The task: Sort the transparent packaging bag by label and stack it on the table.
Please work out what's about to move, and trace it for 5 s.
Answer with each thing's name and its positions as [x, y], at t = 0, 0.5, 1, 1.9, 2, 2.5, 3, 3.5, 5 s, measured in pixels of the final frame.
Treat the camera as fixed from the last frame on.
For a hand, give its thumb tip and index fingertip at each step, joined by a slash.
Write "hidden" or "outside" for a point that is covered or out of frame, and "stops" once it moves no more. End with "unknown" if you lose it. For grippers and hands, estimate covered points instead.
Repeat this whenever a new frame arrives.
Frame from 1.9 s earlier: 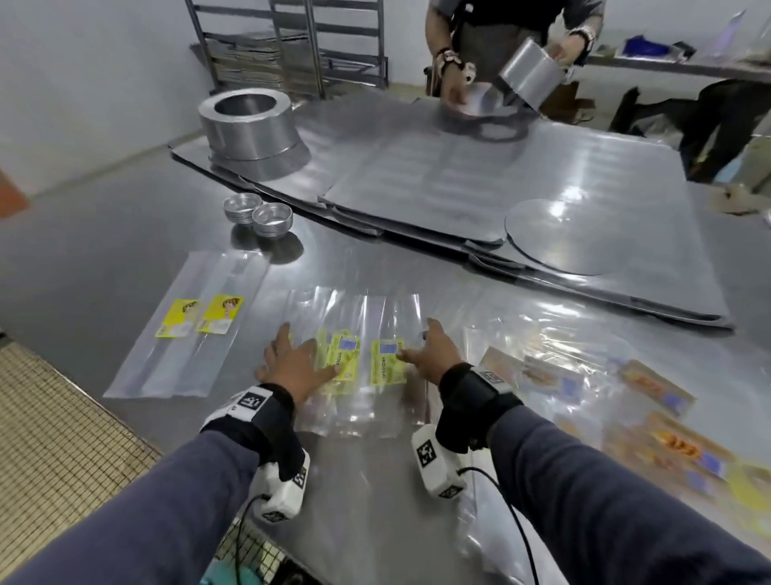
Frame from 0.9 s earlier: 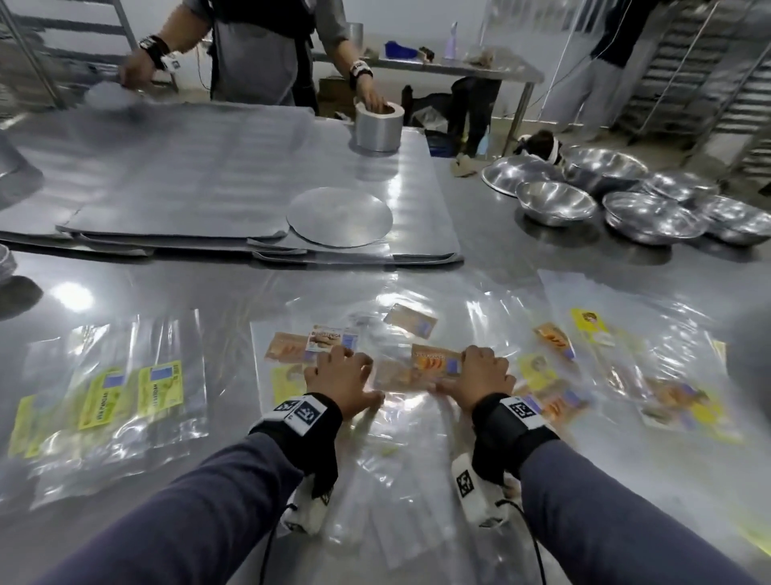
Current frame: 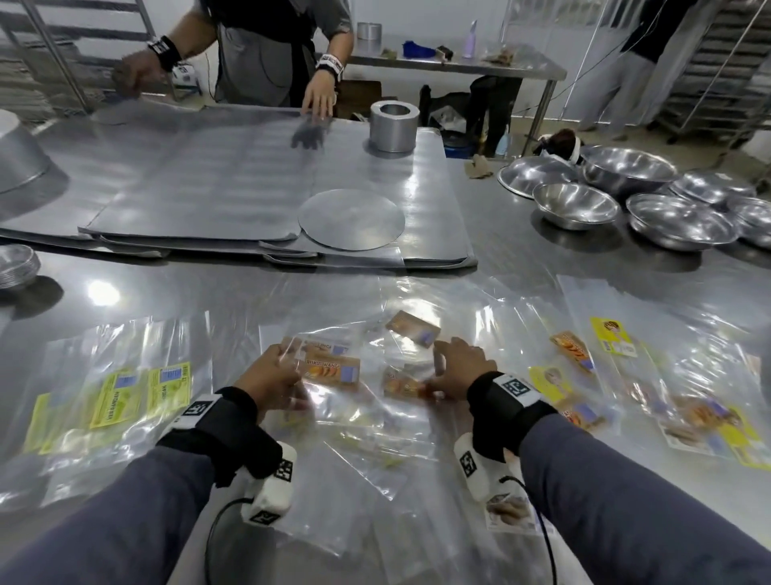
clear bag with orange label: [334, 380] [350, 380] [341, 399] [324, 423] [310, 427] [255, 443] [263, 384] [322, 413] [324, 393]
clear bag with orange label: [412, 332] [412, 332] [412, 332] [412, 332] [412, 332] [412, 332] [404, 321] [428, 348] [326, 374]
left hand: [299, 375]/[301, 350] [324, 372]/[326, 354] [315, 390]/[315, 358] [298, 421]/[305, 400] [276, 427]/[281, 407] [231, 386]/[260, 410] [222, 375]/[228, 357] [306, 409]/[298, 393] [307, 402]/[299, 387]
right hand: [418, 382]/[435, 350] [476, 424]/[468, 376] [471, 403]/[481, 345] [356, 397]/[367, 380] [345, 424]/[358, 391] [270, 429]/[286, 411] [384, 364]/[405, 345] [430, 362]/[478, 333] [359, 385]/[370, 338]

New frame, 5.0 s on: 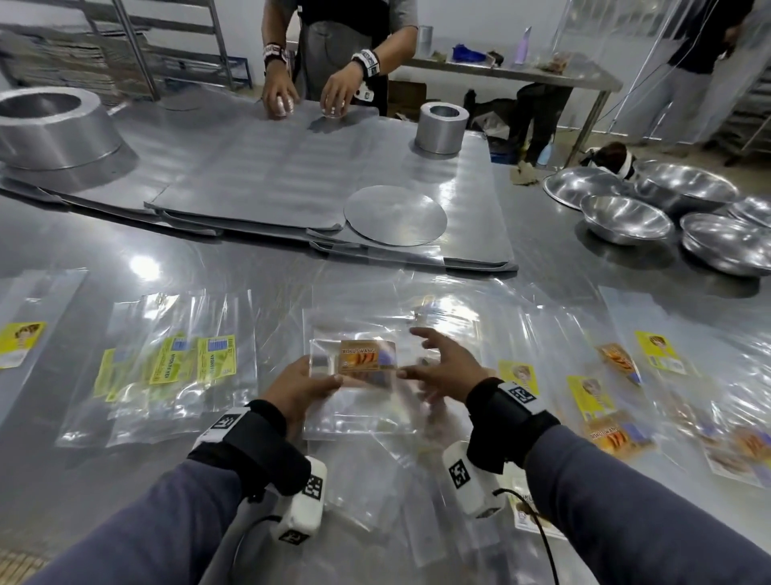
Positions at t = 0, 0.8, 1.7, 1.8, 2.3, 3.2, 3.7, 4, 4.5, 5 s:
clear bag with orange label: [364, 376] [345, 379] [349, 385] [347, 382] [320, 379] [369, 350] [596, 296] outside outside outside
clear bag with orange label: hidden [436, 377] [439, 358] [439, 358] [420, 371] [369, 336] hidden hidden hidden hidden
left hand: [348, 382]/[339, 369] [308, 389]/[324, 364] [327, 362]/[332, 371] [337, 367]/[332, 369] [274, 393]/[292, 375] [340, 336]/[344, 301] [603, 293]/[585, 237] outside outside outside
right hand: [399, 372]/[411, 329] [427, 436]/[437, 375] [374, 389]/[378, 371] [339, 416]/[354, 379] [448, 378]/[446, 359] [431, 328]/[443, 344] [649, 298]/[649, 290] outside outside outside

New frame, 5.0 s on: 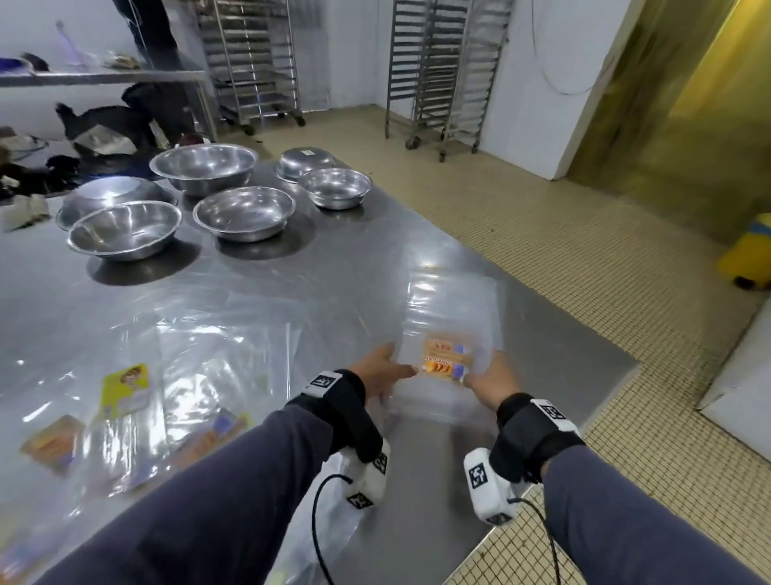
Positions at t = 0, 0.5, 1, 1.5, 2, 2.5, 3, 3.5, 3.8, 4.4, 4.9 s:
long clear bag with yellow cartoon label: [125, 391] [125, 391] [125, 391] [77, 445] [147, 461] [141, 453] [138, 451] [138, 445] [101, 438] outside outside
long clear bag with yellow cartoon label: [243, 453] [243, 453] [243, 453] [243, 453] [243, 453] [253, 441] [262, 429] [263, 358] [143, 408] outside outside
left hand: [420, 374]/[398, 348] [204, 438]/[214, 411] [1, 503]/[16, 489] [18, 508]/[17, 495] [84, 544]/[104, 507] [81, 536]/[103, 495] [90, 529]/[109, 491] [94, 516]/[113, 472] [68, 479]/[84, 458] outside outside
right hand: [462, 377]/[478, 357] [276, 434]/[281, 407] [130, 457]/[171, 403] [105, 502]/[137, 476] [285, 431]/[292, 416] [238, 463]/[243, 419] [252, 444]/[291, 405] [276, 361]/[281, 352] [151, 410]/[163, 391] outside outside

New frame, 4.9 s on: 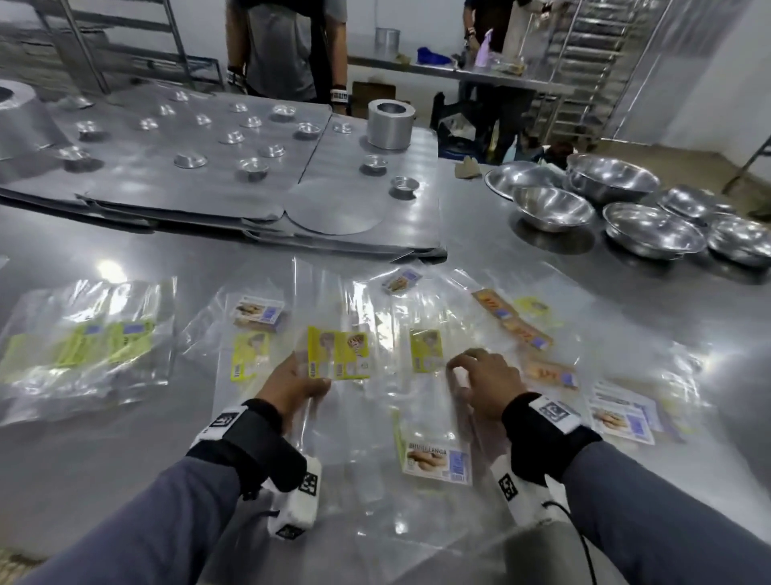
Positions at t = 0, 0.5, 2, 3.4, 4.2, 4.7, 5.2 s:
long clear bag with yellow cartoon label: [323, 353] [323, 355] [361, 328] [376, 334] [383, 333] [380, 329] [359, 297]
long clear bag with yellow cartoon label: [353, 356] [351, 356] [400, 328] [412, 339] [415, 338] [416, 338] [402, 299]
long clear bag with yellow cartoon label: [426, 351] [419, 349] [497, 356] [510, 350] [510, 353] [507, 365] [482, 323]
left hand: [322, 388]/[325, 364] [327, 390]/[327, 364] [376, 372]/[360, 354] [378, 384]/[373, 366] [381, 385]/[378, 365] [380, 376]/[379, 359] [363, 345]/[357, 322]
right hand: [454, 386]/[443, 364] [416, 389]/[403, 376] [471, 390]/[485, 370] [504, 396]/[511, 374] [523, 379]/[537, 357] [537, 375]/[541, 371] [516, 316]/[488, 315]

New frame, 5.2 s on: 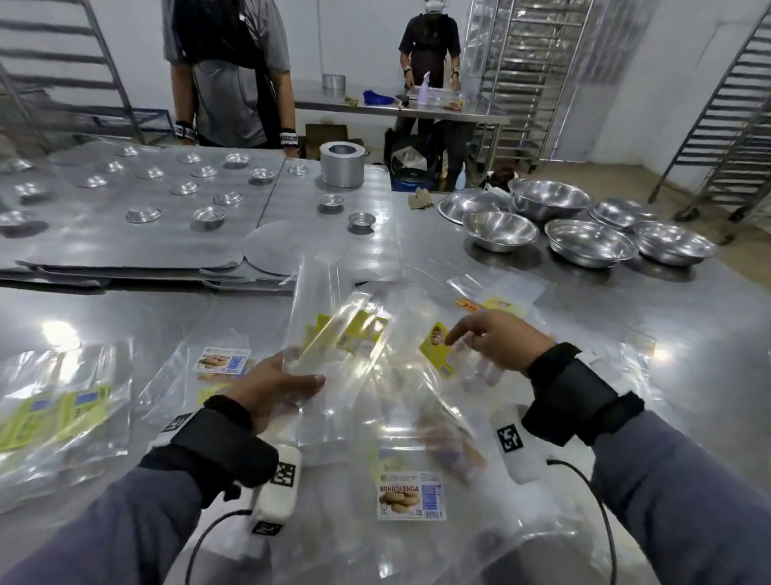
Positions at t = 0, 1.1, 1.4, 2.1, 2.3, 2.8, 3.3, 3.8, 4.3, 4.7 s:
long clear bag with yellow cartoon label: [320, 338] [182, 395] outside outside outside outside hidden hidden hidden hidden
long clear bag with yellow cartoon label: [364, 334] [220, 386] [31, 392] outside outside hidden hidden hidden hidden hidden
long clear bag with yellow cartoon label: [441, 349] [247, 346] [56, 338] outside outside outside hidden hidden hidden hidden
left hand: [329, 385]/[322, 362] [180, 420]/[187, 413] outside outside outside outside [228, 398]/[248, 368] [409, 390]/[405, 368] [441, 339]/[431, 328] [436, 331]/[430, 327]
right hand: [472, 338]/[446, 340] [268, 365]/[268, 350] [112, 361]/[109, 336] outside outside outside/[6, 362] [328, 408]/[342, 367] [466, 419]/[482, 392] [478, 361]/[495, 321] [492, 340]/[483, 330]

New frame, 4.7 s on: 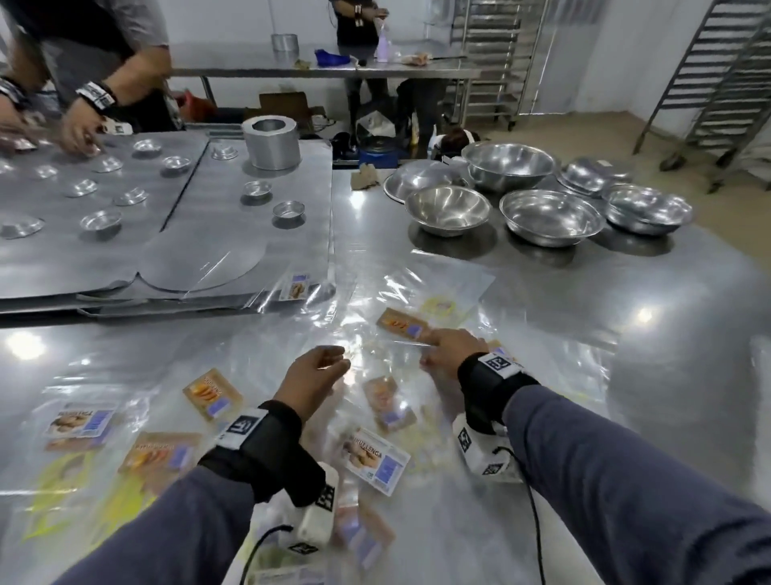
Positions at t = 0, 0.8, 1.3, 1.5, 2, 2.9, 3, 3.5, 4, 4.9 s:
clear bag with orange label: [404, 326] [378, 411] [340, 416] [328, 433] [303, 467] [238, 455] [246, 453] [258, 461] [250, 479] [194, 522]
clear bag with orange label: [486, 358] [486, 358] [473, 369] [466, 374] [318, 458] [273, 461] [280, 459] [289, 468] [283, 482] hidden
clear bag with orange label: hidden [440, 353] [440, 353] [440, 353] [440, 353] [436, 351] [434, 373] [435, 395] [419, 420] [233, 489]
left hand: [345, 361]/[343, 352] [350, 440]/[349, 427] [317, 453]/[323, 441] [298, 471]/[306, 434] [282, 479]/[291, 463] [199, 486]/[198, 485] [210, 480]/[210, 477] [216, 482]/[230, 462] [212, 502]/[227, 477] [168, 535]/[176, 532]
right hand: [424, 358]/[417, 343] [409, 433]/[435, 415] [450, 396]/[462, 372] [472, 403]/[461, 380] [347, 492]/[360, 448] [405, 389]/[430, 370] [399, 405]/[426, 391] [417, 419]/[411, 416] [423, 442]/[422, 431] [204, 499]/[229, 496]

